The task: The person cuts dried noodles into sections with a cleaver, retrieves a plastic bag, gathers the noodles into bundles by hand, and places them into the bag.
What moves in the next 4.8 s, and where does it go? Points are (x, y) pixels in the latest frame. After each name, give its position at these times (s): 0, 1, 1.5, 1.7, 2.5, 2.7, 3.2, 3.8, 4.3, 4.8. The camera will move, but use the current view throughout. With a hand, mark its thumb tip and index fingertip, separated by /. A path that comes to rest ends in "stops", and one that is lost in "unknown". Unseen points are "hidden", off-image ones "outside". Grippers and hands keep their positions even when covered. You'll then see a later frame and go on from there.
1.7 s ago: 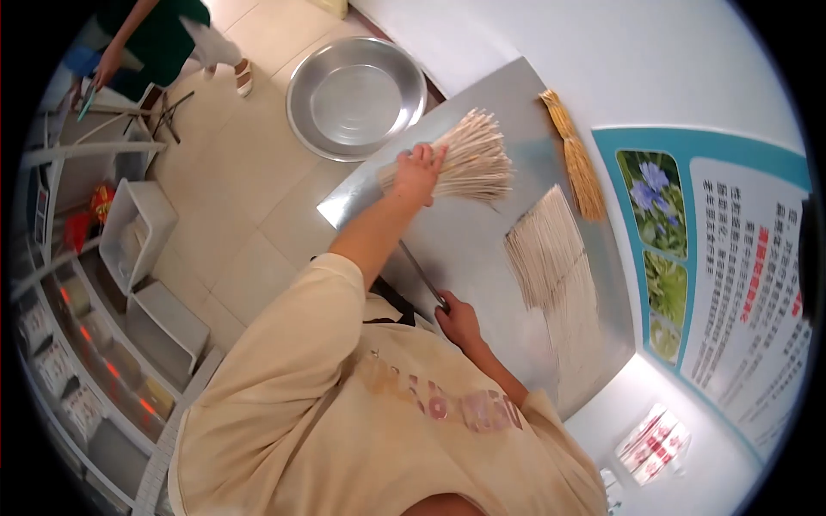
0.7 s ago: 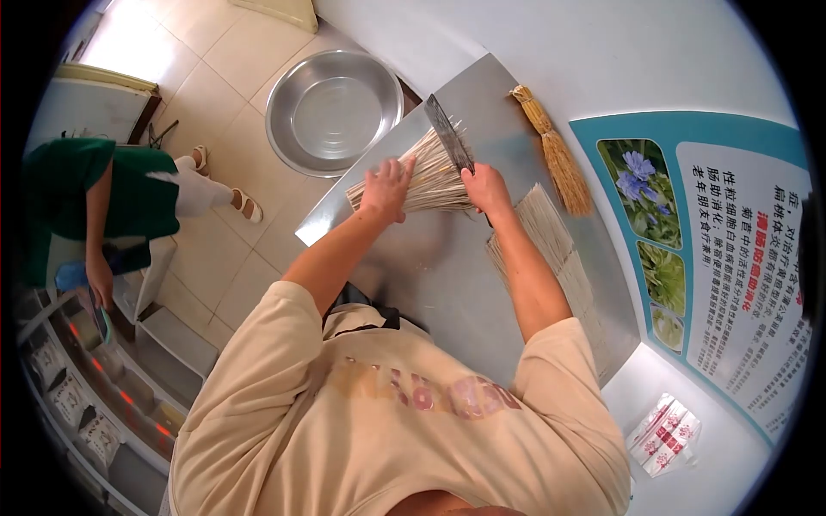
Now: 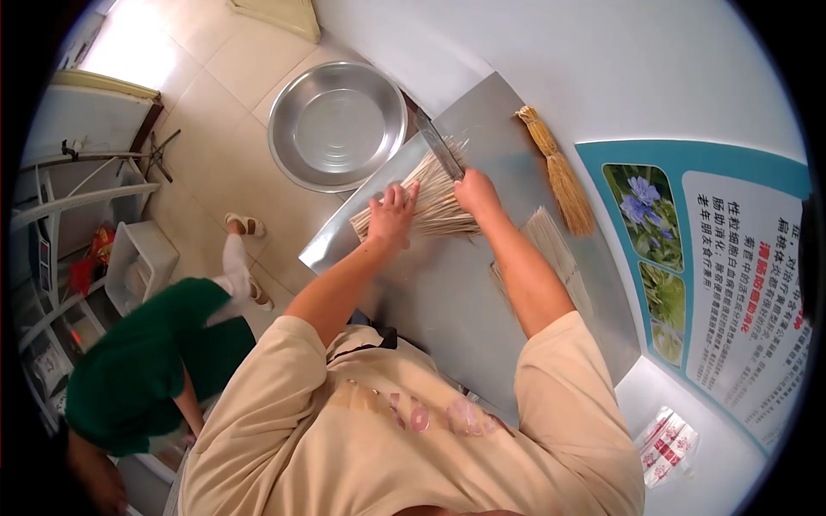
cleaver with black handle: (441, 148) (485, 152) (466, 189) (460, 183) (476, 215) (471, 205) (485, 237) (485, 241) (502, 245) (407, 133)
fanned bunch of dried noodles: (418, 201) (423, 207) (420, 209) (420, 209) (425, 210) (425, 207) (427, 210) (427, 212) (403, 247) (387, 263)
pile of short noodle trimmings: hidden (454, 150) (460, 155) (460, 155) (460, 155) (460, 155) (460, 155) (460, 155) (456, 166) (369, 125)
right hand: (456, 182)/(463, 181) (489, 189)/(495, 195) (476, 223)/(482, 222) (471, 221)/(476, 220) (481, 251)/(486, 254) (473, 242)/(479, 243) (485, 272)/(487, 278) (476, 275)/(478, 275) (477, 253)/(476, 263) (401, 151)/(401, 164)

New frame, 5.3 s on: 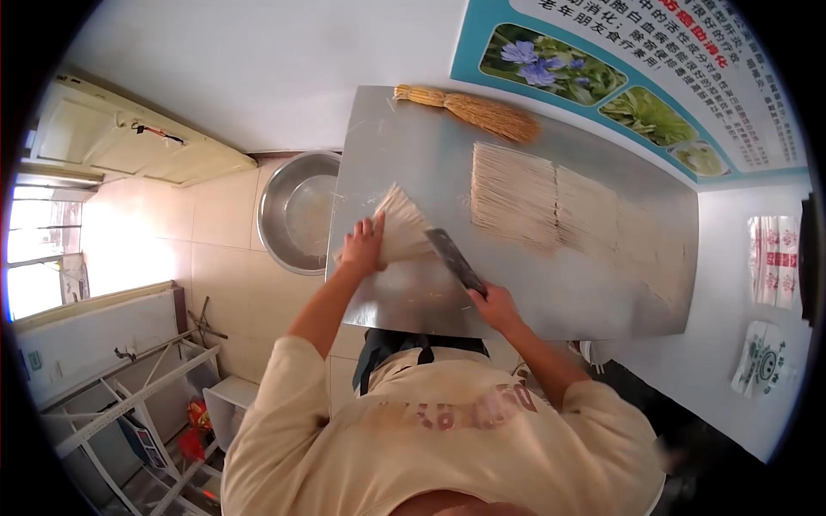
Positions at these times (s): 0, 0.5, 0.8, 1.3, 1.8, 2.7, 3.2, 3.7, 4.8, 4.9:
cleaver with black handle: (456, 261) (487, 322) (468, 316) (457, 300) (467, 288) stops
fanned bunch of dried noodles: (391, 232) (415, 186) stops
left hand: (384, 269)/(380, 213) (390, 208)/(417, 158) (378, 217)/(408, 173) (314, 329)/(300, 296) (292, 360)/(275, 338) (302, 318)/(293, 298) (321, 316)/(316, 297) (365, 331)/(362, 313) (395, 340)/(393, 328) (392, 337)/(390, 326)
right hand: (472, 292)/(476, 291) (485, 357)/(491, 352) (471, 360)/(487, 347) (468, 338)/(481, 317) (492, 311)/(501, 299) (589, 466)/(589, 453) (478, 420)/(473, 419) (483, 433)/(479, 431) (479, 449)/(475, 450) (471, 451)/(467, 451)

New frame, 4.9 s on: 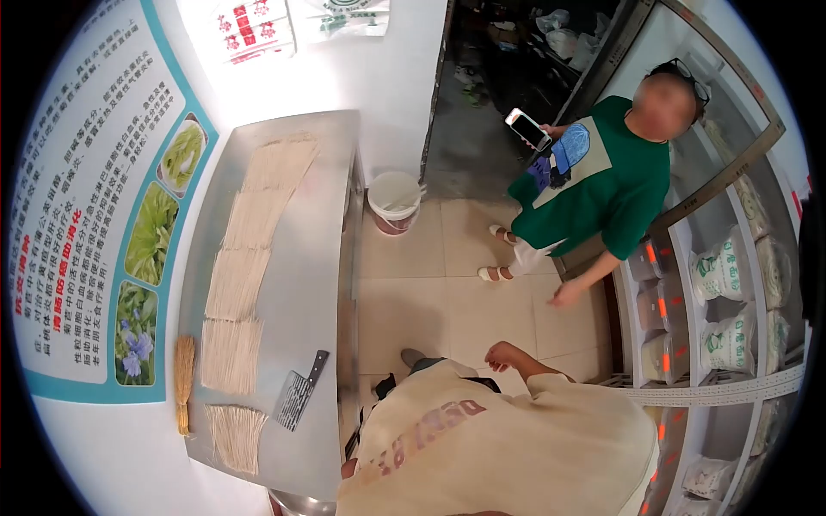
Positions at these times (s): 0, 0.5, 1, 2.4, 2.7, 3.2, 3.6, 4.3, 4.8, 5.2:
left hand: (359, 450)/(352, 450) (359, 440)/(355, 440) (359, 437)/(357, 437) (409, 476)/(408, 473) (438, 478)/(437, 475) (356, 467)/(349, 463) (296, 410)/(289, 402) (346, 360)/(343, 348) (369, 212)/(358, 211) (364, 50)/(356, 48)
right hand: (484, 360)/(486, 363) (475, 346)/(479, 352) (443, 354)/(444, 357) (442, 342)/(443, 345) (433, 336)/(434, 338) (434, 340)/(436, 341) (456, 356)/(458, 358) (503, 355)/(503, 361) (510, 301)/(509, 305) (505, 298)/(505, 303)

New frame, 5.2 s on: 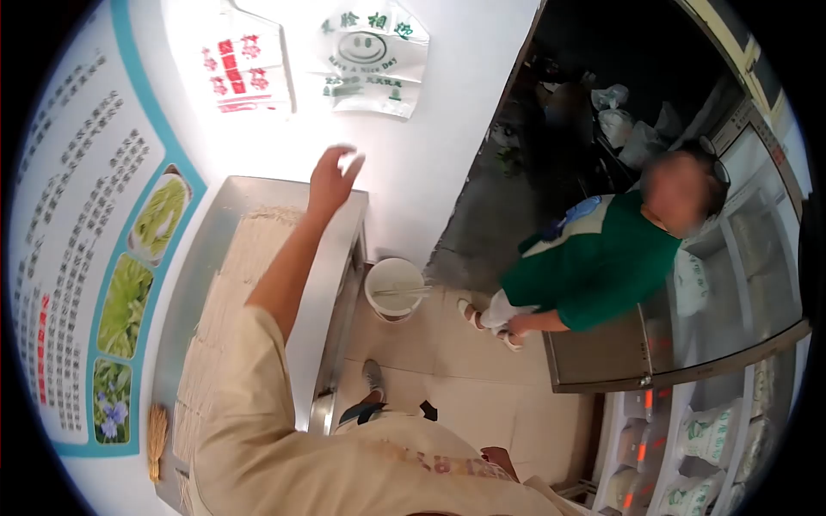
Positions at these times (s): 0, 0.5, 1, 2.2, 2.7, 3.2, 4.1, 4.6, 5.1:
clear plastic bag with green smiley: (368, 58) (367, 58) (363, 59) (425, 266) (362, 320) (295, 349) (273, 346) (285, 351) (258, 334)
left hand: (363, 159)/(353, 152) (396, 105)/(390, 91) (366, 88)/(366, 87) (403, 278)/(393, 271) (322, 323)/(331, 328) (285, 352)/(293, 351) (297, 347)/(295, 355) (268, 427)/(266, 431) (249, 327)/(211, 318)
right hand: (482, 447)/(481, 450) (477, 431)/(475, 434) (499, 371)/(498, 372) (420, 245)/(401, 242) (331, 278)/(313, 260) (260, 299)/(255, 289) (289, 340)/(292, 345) (302, 270)/(307, 276) (223, 291)/(231, 295)

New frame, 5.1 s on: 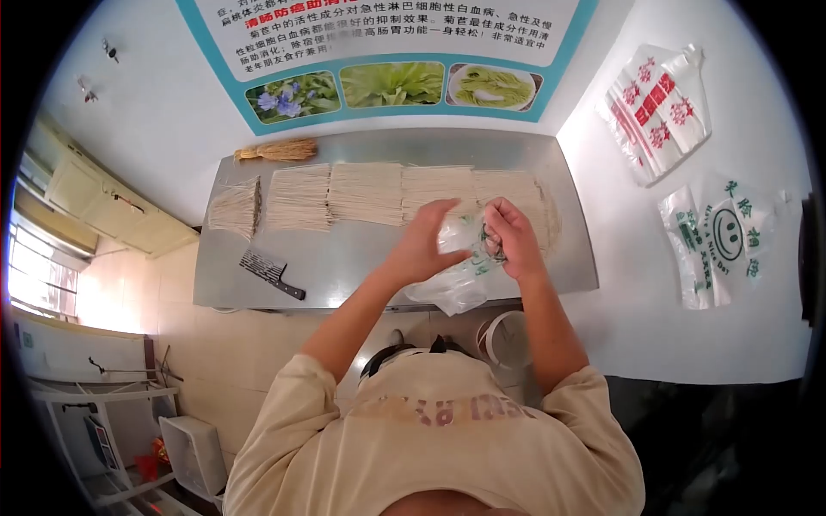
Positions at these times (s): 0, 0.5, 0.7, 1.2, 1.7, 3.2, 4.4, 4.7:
clear plastic bag with green smiley: (461, 258) (471, 229) (478, 169) (421, 266) (399, 220) (426, 131) stops
left hand: (465, 248)/(458, 204) (400, 185)/(407, 181) (362, 134)/(370, 119) (355, 267)/(358, 265) (341, 209)/(341, 213) (362, 152)/(346, 143) (256, 258)/(258, 274) (220, 201)/(223, 199)
right hand: (491, 209)/(489, 218) (541, 212)/(538, 206) (588, 158)/(585, 146) (486, 252)/(479, 248) (454, 188)/(453, 185) (474, 122)/(479, 117) (294, 287)/(295, 270) (294, 294)/(302, 286)

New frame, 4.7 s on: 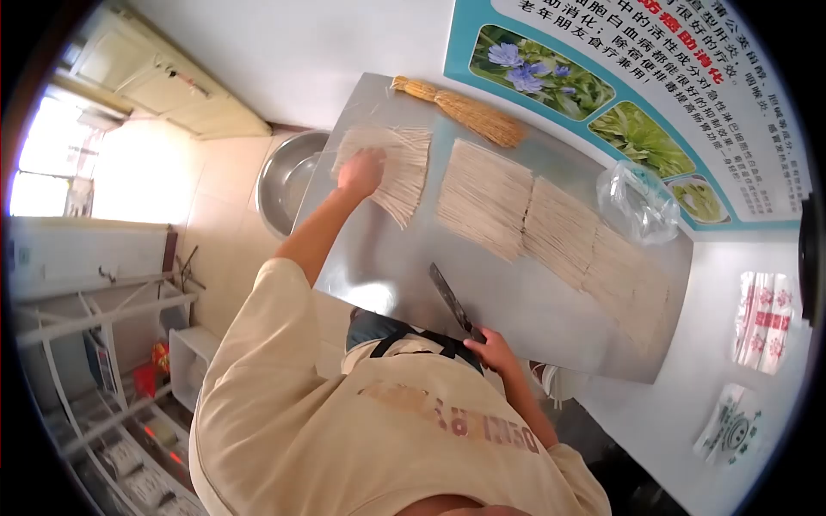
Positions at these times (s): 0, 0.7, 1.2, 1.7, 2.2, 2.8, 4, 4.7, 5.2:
cleaver with black handle: (450, 298) (435, 311) (388, 288) (385, 215) (405, 222) hidden (412, 225) stops
fanned bunch of dried noodles: (390, 169) (388, 169) (387, 164) (394, 152) stops
small bundle of dried noodles: hidden hidden hidden hidden (399, 169) (391, 210) (381, 241) (356, 208) (352, 200)
single yellowish noodle stick: hidden (427, 167) (483, 149) (542, 134) stops
left hand: (381, 163)/(383, 158) (397, 152)/(397, 153) (377, 150)/(385, 122) (365, 160)/(376, 145) (372, 169)/(376, 160) (382, 198)/(384, 198) (384, 255)/(390, 247) (339, 228)/(345, 188) (350, 228)/(377, 175)
right hand: (468, 343)/(471, 326) (429, 348)/(437, 342) (395, 312)/(394, 322) (388, 228)/(383, 237) (403, 208)/(402, 211) (395, 191)/(393, 191) (414, 234)/(410, 230) (338, 222)/(342, 214) (339, 213)/(343, 203)

